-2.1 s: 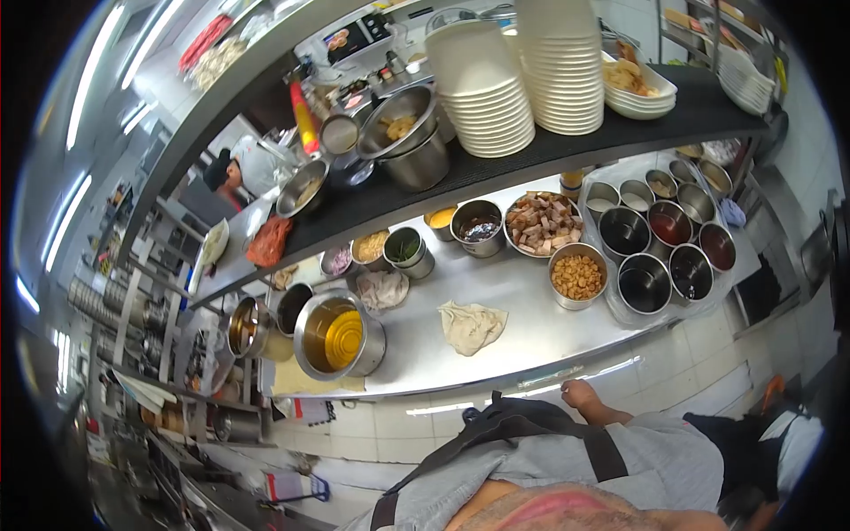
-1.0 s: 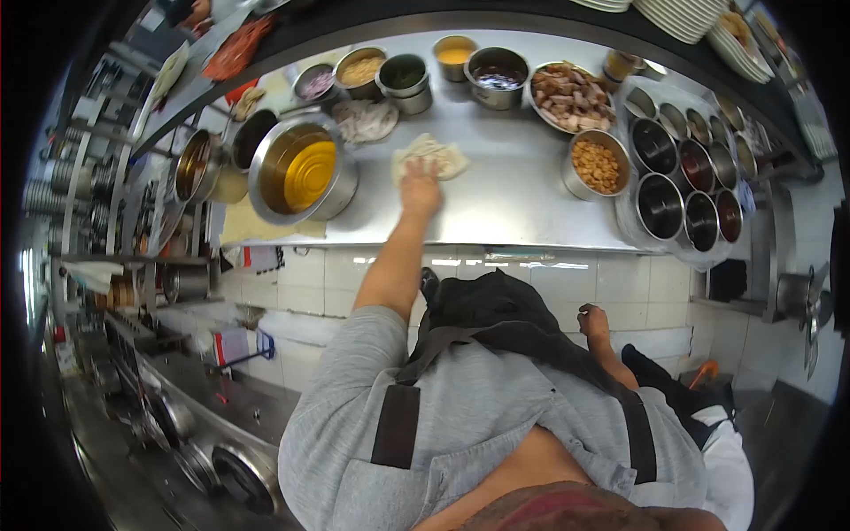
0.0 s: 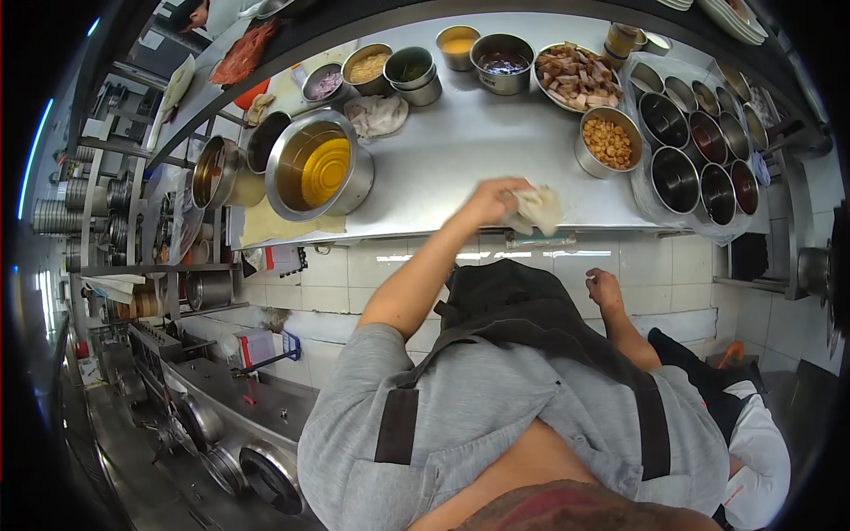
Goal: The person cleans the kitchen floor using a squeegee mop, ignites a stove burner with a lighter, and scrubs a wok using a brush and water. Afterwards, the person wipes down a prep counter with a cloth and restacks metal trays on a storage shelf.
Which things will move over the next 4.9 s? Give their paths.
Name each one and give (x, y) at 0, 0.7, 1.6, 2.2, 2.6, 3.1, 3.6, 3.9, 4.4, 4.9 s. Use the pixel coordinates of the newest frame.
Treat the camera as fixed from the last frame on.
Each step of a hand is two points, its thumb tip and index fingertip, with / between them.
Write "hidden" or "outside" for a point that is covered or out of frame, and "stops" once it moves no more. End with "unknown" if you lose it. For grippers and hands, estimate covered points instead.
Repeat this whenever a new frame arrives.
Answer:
cream wiping cloth: (534, 208) (382, 130) hidden hidden hidden hidden hidden hidden hidden hidden
left hand: (511, 201)/(528, 188) (459, 256)/(461, 243) (376, 359)/(378, 356) (387, 409)/(390, 406) (424, 390)/(429, 388) (389, 413)/(395, 405) (412, 431)/(414, 424) (413, 425)/(415, 419) (413, 423)/(415, 417) (415, 429)/(411, 424)
right hand: (590, 282)/(589, 274) (593, 297)/(592, 292) (348, 292)/(355, 285) (297, 327)/(299, 317) (284, 314)/(287, 308) (315, 299)/(316, 291) (313, 288)/(317, 281) (310, 299)/(314, 292) (312, 288)/(316, 282) (311, 296)/(314, 289)

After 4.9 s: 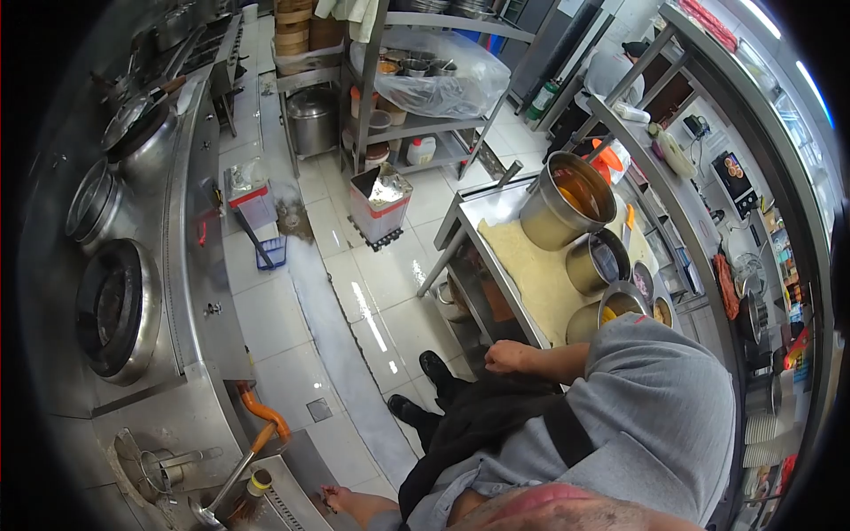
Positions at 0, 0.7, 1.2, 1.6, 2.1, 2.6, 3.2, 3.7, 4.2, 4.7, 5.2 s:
left hand: (319, 494)/(319, 486) (323, 493)/(321, 490) (322, 493)/(321, 491) (323, 494)/(320, 490) (323, 493)/(323, 490) (338, 450)/(347, 448) (305, 386)/(306, 390) (316, 202)/(314, 203) (427, 153)/(425, 158) (525, 128)/(523, 131) (531, 92)/(527, 94)
right hand: (490, 368)/(494, 366) (488, 369)/(491, 365) (487, 367)/(490, 362) (485, 367)/(487, 363) (487, 364)/(489, 359) (484, 342)/(488, 339) (637, 63)/(646, 68) (643, 67)/(645, 72) (644, 68)/(642, 71) (641, 51)/(645, 56) (606, 97)/(607, 98)

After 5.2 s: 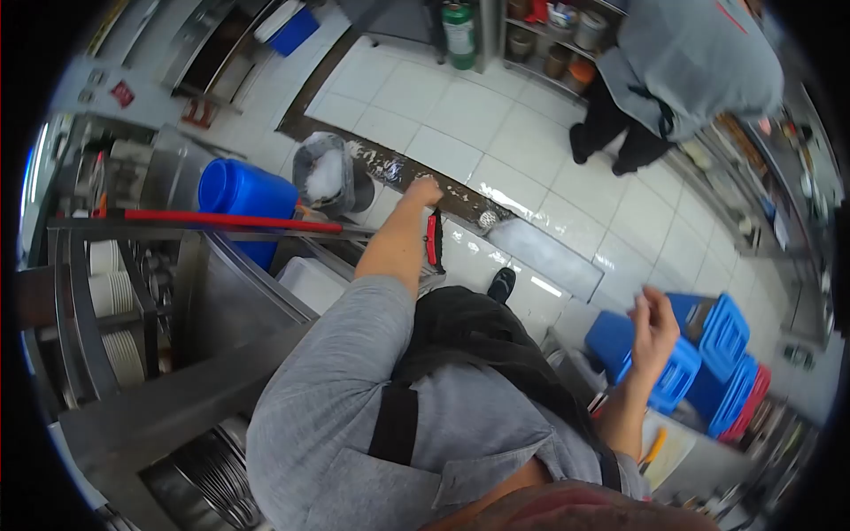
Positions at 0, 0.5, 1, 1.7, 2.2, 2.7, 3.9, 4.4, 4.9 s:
left hand: (437, 194)/(434, 193) (344, 139)/(343, 147) (341, 133)/(338, 140) (332, 144)/(332, 144) (262, 40)/(261, 46) (258, 65)/(261, 68) outside outside unknown
right hand: (644, 300)/(646, 292) (552, 146)/(556, 148) (484, 42)/(493, 47) outside outside outside outside outside outside

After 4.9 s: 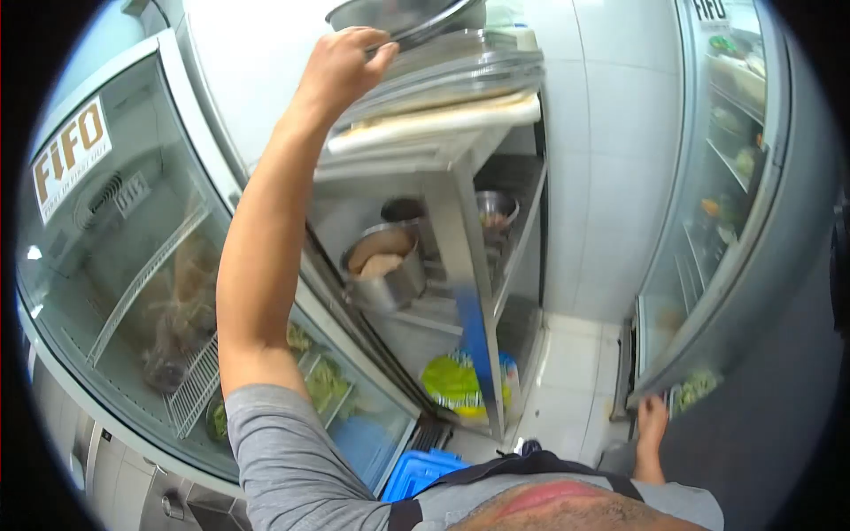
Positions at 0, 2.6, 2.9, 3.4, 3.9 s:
rectangular steel tray: hidden (574, 100) (578, 110) (615, 229) (622, 292)
clear plastic container: hidden hidden (546, 102) (583, 99) outside
steel colander bowl: (398, 16) (465, 19) stops
left hand: (394, 46)/(385, 36) (566, 118)/(555, 112) (563, 121)/(539, 114) (585, 115)/(572, 108) outside
right hand: (645, 400)/(648, 399) (586, 112)/(579, 126) (592, 120)/(583, 130) (647, 225)/(644, 238) (636, 275)/(640, 283)

